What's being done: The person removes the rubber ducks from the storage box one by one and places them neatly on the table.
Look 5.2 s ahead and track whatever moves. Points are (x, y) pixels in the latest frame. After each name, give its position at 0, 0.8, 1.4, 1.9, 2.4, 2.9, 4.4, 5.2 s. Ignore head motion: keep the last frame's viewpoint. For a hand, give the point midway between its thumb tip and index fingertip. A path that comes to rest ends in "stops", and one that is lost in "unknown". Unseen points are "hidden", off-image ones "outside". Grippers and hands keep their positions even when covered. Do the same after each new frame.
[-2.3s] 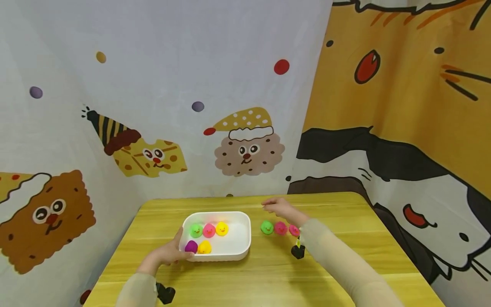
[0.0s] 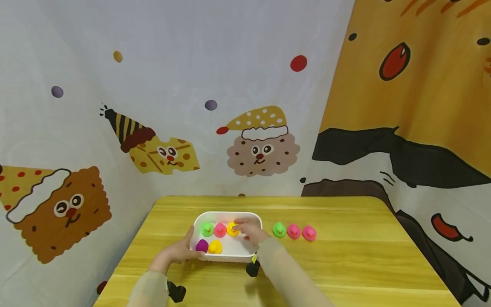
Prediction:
yellow rubber duck: (232, 229) (232, 230) (231, 230) (232, 226) (234, 219) (242, 213) (283, 208) (307, 212)
right hand: (234, 226) (233, 228) (234, 229) (234, 224) (236, 217) (245, 212) (288, 206) (313, 211)

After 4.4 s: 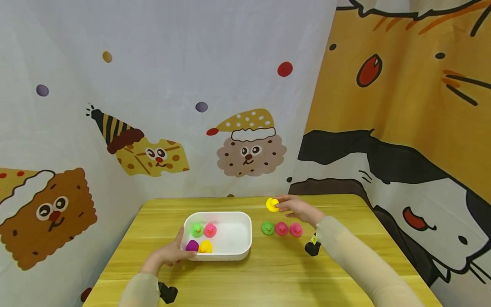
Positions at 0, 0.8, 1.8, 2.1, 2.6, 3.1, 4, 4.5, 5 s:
yellow rubber duck: (272, 205) (295, 208) (312, 220) (314, 224) (314, 229) stops
right hand: (276, 204) (300, 208) (317, 219) (319, 224) (318, 228) (318, 229) (279, 209) (233, 225) (211, 232)

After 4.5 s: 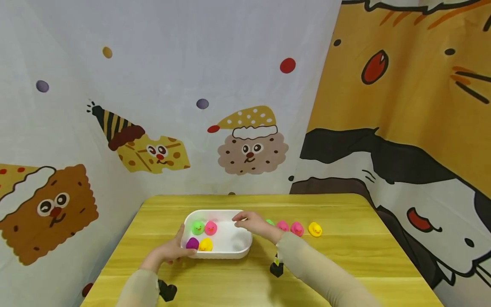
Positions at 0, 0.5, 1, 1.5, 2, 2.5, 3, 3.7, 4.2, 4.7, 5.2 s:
yellow rubber duck: (206, 245) (206, 245) (206, 245) (206, 245) (204, 246) (205, 246) (205, 246) (205, 246) (211, 238) (214, 230) (223, 227)
right hand: (234, 224) (212, 230) (204, 239) (203, 245) (202, 247) (202, 247) (203, 247) (203, 246) (209, 237) (214, 229) (223, 226)

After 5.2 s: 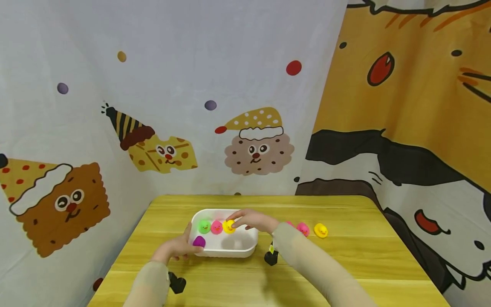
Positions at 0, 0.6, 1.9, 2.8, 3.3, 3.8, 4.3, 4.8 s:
yellow rubber duck: (229, 226) (243, 222) (279, 221) (305, 228) (317, 236) (324, 244) (326, 248) (327, 249)
right hand: (229, 225) (244, 221) (283, 221) (309, 228) (320, 238) (329, 245) (330, 249) (330, 250)

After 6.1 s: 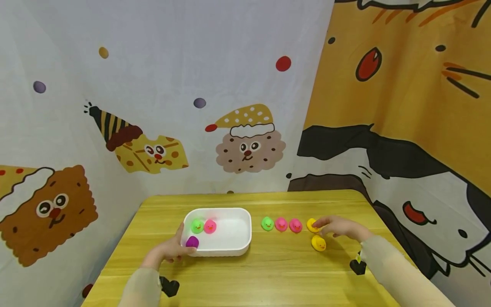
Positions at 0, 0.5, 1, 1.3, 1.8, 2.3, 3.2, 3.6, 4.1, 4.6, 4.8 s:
right hand: (319, 233) (295, 221) (252, 218) (234, 213) (217, 215) (214, 218) (209, 225) stops

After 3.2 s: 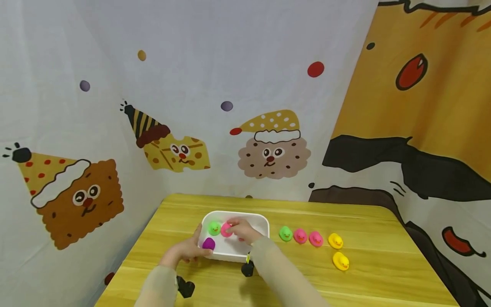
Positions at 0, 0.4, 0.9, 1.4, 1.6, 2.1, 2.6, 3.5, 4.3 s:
pink rubber duck: (226, 229) (226, 230) (227, 230) (227, 232) (227, 231) (228, 227) (233, 228) (258, 227) (293, 235)
right hand: (227, 228) (227, 229) (227, 229) (226, 231) (227, 231) (227, 228) (232, 229) (258, 228) (295, 236)

